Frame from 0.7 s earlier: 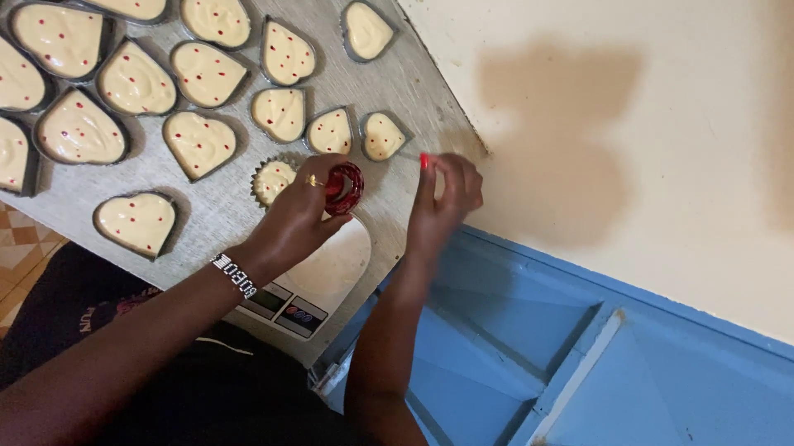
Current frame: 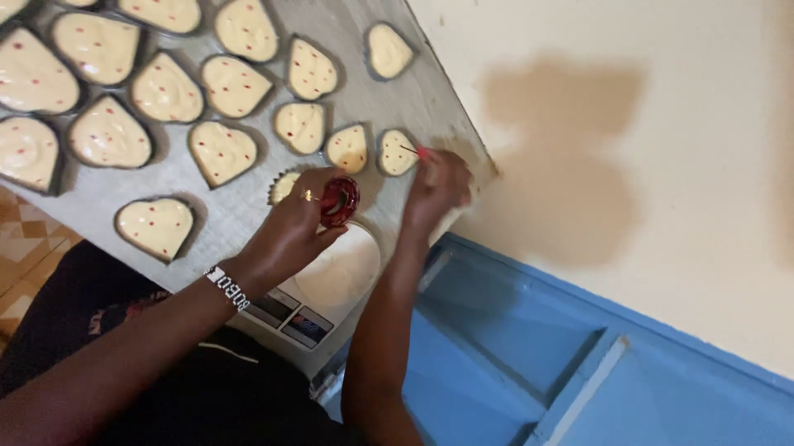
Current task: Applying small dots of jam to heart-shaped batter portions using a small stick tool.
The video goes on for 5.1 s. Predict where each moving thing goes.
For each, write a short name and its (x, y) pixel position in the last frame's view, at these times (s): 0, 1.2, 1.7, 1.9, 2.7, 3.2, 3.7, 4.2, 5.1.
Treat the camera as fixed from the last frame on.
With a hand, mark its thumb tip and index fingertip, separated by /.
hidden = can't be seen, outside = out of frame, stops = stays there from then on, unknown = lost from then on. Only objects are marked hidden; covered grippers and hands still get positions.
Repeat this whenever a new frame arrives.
small jar of red jam: (339, 201) (350, 97) (323, 90) (316, 91) (289, 92) (275, 94) (322, 101) (320, 96) (293, 105)
thin toothpick: (408, 150) (375, 108) (380, 38) (392, 41) (391, 30) (381, 90) (338, 97) (379, 74) (348, 80)
small heart-shaped tin of batter: (388, 51) (388, 51) (388, 51) (388, 51) (382, 59) (369, 88) stops
left hand: (350, 228)/(342, 165) (362, 134)/(350, 60) (334, 123)/(319, 51) (328, 122)/(313, 52) (307, 126)/(282, 51) (293, 131)/(265, 54) (329, 134)/(319, 62) (327, 127)/(316, 56) (304, 135)/(285, 62)
right hand: (424, 149)/(424, 149) (394, 106)/(391, 104) (397, 34)/(398, 34) (410, 40)/(411, 41) (408, 27)/(401, 28) (400, 91)/(400, 90) (352, 93)/(358, 93) (394, 70)/(397, 75) (362, 73)/(362, 73)

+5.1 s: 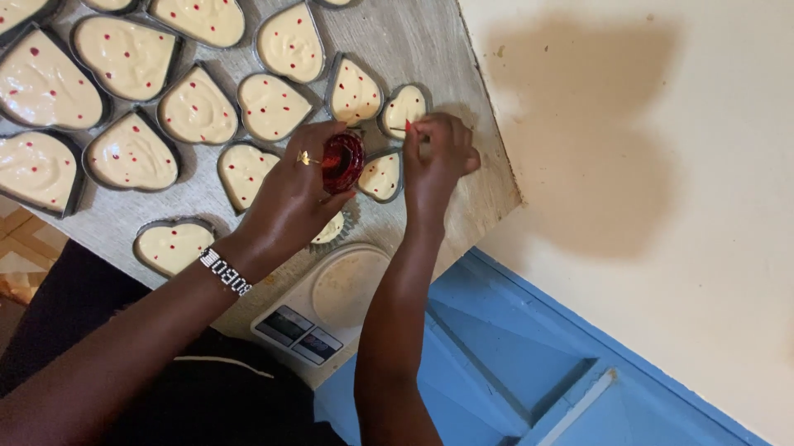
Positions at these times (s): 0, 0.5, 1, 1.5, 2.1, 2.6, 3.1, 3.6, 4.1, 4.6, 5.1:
small jar of red jam: (342, 162) (336, 163) (317, 194) (246, 291) (239, 418) outside outside outside hidden hidden hidden
thin toothpick: (398, 129) (422, 112) (432, 120) (367, 237) outside hidden hidden hidden hidden hidden hidden
left hand: (349, 191)/(340, 118) (351, 196)/(331, 123) (331, 228)/(317, 157) (262, 319)/(245, 263) outside/(256, 390) outside/(251, 437) outside outside unknown
right hand: (413, 122)/(416, 126) (436, 106)/(441, 111) (450, 113)/(453, 114) (429, 147)/(435, 149) outside outside outside unknown

